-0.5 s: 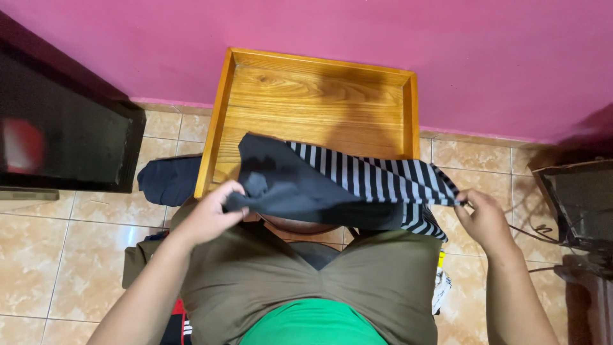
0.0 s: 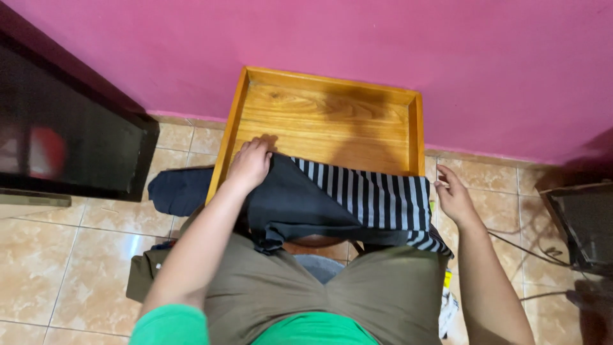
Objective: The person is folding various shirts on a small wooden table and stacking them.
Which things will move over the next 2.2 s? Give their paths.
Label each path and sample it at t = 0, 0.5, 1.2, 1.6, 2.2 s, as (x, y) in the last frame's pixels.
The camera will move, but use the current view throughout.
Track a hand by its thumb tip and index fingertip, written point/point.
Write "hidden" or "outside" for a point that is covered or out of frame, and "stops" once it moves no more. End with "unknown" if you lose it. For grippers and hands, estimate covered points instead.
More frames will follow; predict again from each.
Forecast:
black and gray striped shirt: (337, 203) (336, 204) (331, 167) (335, 166) (328, 169)
left hand: (270, 156)/(269, 148) (261, 152)/(261, 153) (275, 114)/(271, 97) (287, 142)/(280, 122) (260, 216)/(254, 214)
right hand: (436, 184)/(436, 166) (433, 178)/(430, 179) (422, 129)/(425, 117) (397, 152)/(413, 129) (320, 221)/(316, 204)

